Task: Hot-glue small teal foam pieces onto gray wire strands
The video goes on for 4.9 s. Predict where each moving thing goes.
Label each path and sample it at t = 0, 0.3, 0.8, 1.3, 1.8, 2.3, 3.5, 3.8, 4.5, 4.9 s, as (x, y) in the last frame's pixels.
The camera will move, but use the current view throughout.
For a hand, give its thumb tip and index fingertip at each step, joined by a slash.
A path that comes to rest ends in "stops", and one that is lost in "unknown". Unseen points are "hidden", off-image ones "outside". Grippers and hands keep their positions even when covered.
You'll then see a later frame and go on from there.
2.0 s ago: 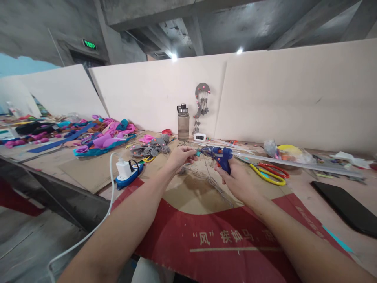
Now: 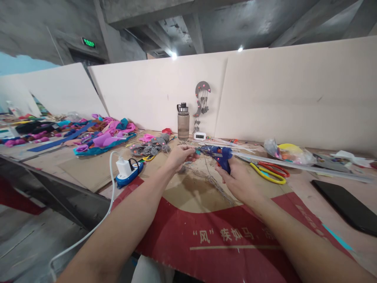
blue hot glue gun: (220, 155) (222, 154) (224, 153) (225, 153) (224, 153) (224, 153) (230, 152) (231, 151) (234, 163) (237, 171)
small teal foam piece with gray strand: (198, 153) (198, 152) (198, 151) (198, 151) (198, 151) (199, 152) (197, 151) (196, 150) (195, 148) (197, 143)
right hand: (219, 166)/(217, 162) (219, 165)/(218, 161) (218, 165)/(220, 164) (219, 164)/(221, 166) (219, 164)/(220, 163) (220, 164)/(219, 160) (222, 162)/(224, 159) (224, 161)/(224, 158) (233, 167)/(243, 168) (202, 156)/(207, 150)

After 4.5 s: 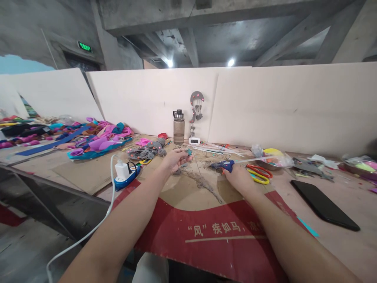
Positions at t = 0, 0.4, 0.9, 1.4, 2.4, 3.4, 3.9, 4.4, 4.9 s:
small teal foam piece with gray strand: (190, 152) (191, 147) (173, 132) (164, 131) (195, 150) (196, 154) (199, 156) (202, 159) (203, 158)
left hand: (189, 154)/(188, 152) (191, 148)/(190, 148) (172, 134)/(174, 134) (165, 133)/(165, 132) (197, 152)/(195, 153) (196, 156)/(196, 158) (200, 159)/(198, 161) (203, 163)/(204, 161) (205, 162)/(206, 162)
right hand: (223, 169)/(232, 170) (196, 159)/(200, 153) (205, 165)/(203, 162) (220, 170)/(222, 169) (205, 154)/(203, 154) (195, 162)/(203, 156) (205, 156)/(203, 160) (206, 154)/(206, 161) (206, 153)/(207, 163)

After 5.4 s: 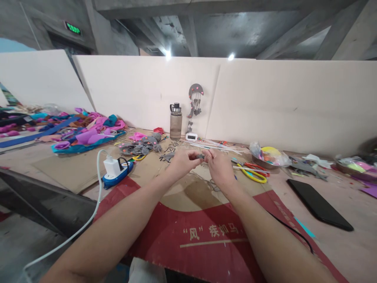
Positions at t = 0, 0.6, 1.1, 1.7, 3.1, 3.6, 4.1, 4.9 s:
left hand: (203, 160)/(198, 165) (199, 156)/(192, 161) (202, 159)/(197, 163) (204, 161)/(200, 165) (202, 157)/(201, 157) (203, 158)/(204, 159) (201, 159)/(204, 159) (199, 152)/(197, 154)

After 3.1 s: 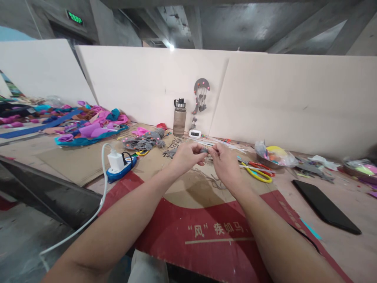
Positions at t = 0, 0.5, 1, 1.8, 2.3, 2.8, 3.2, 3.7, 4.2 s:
left hand: (208, 155)/(207, 154) (209, 156)/(209, 157) (207, 156)/(210, 156) (205, 149)/(202, 151) (210, 151)/(209, 154) (211, 154)/(212, 154) (212, 155)/(211, 156) (204, 149)/(204, 151) (203, 153)/(204, 157)
right hand: (211, 148)/(213, 156) (209, 148)/(215, 159) (208, 147)/(209, 158) (210, 148)/(210, 152) (213, 147)/(212, 156) (210, 146)/(213, 158) (210, 146)/(212, 158) (208, 151)/(209, 147) (208, 151)/(208, 151)

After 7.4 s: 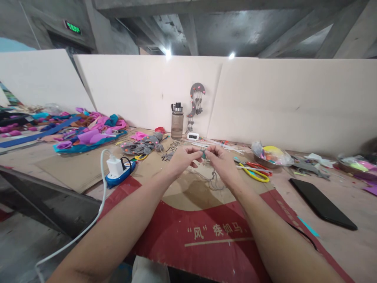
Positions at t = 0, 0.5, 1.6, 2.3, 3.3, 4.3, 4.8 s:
blue hot glue gun: hidden hidden (236, 171) (236, 171) (236, 171) (236, 171) (229, 167)
small teal foam piece with gray strand: (203, 155) (202, 151) (200, 154) (202, 154) (202, 152) (194, 148) (169, 137)
left hand: (205, 154)/(204, 156) (203, 152)/(199, 151) (201, 152)/(200, 154) (204, 153)/(202, 153) (204, 153)/(203, 155) (195, 147)/(192, 149) (168, 136)/(167, 138)

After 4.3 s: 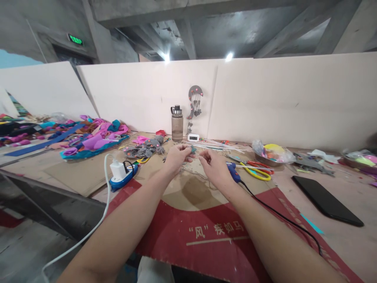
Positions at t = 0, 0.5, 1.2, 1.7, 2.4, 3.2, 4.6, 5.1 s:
blue hot glue gun: (232, 170) (228, 167) (225, 165) (220, 149) (209, 147) (208, 148) (213, 146) (221, 159)
small teal foam piece with gray strand: (193, 149) (169, 140) (173, 139) (180, 139) (186, 143) (188, 145) (187, 143) (191, 146)
left hand: (194, 148)/(191, 150) (168, 139)/(167, 141) (172, 137)/(171, 140) (179, 140)/(178, 141) (184, 143)/(184, 144) (186, 145)/(186, 145) (185, 143)/(186, 144) (191, 146)/(190, 148)
right hand: (201, 158)/(200, 157) (204, 151)/(204, 155) (225, 166)/(229, 168) (218, 159)/(218, 159) (205, 157)/(205, 152) (205, 158)/(204, 151) (207, 156)/(207, 151) (220, 164)/(223, 167)

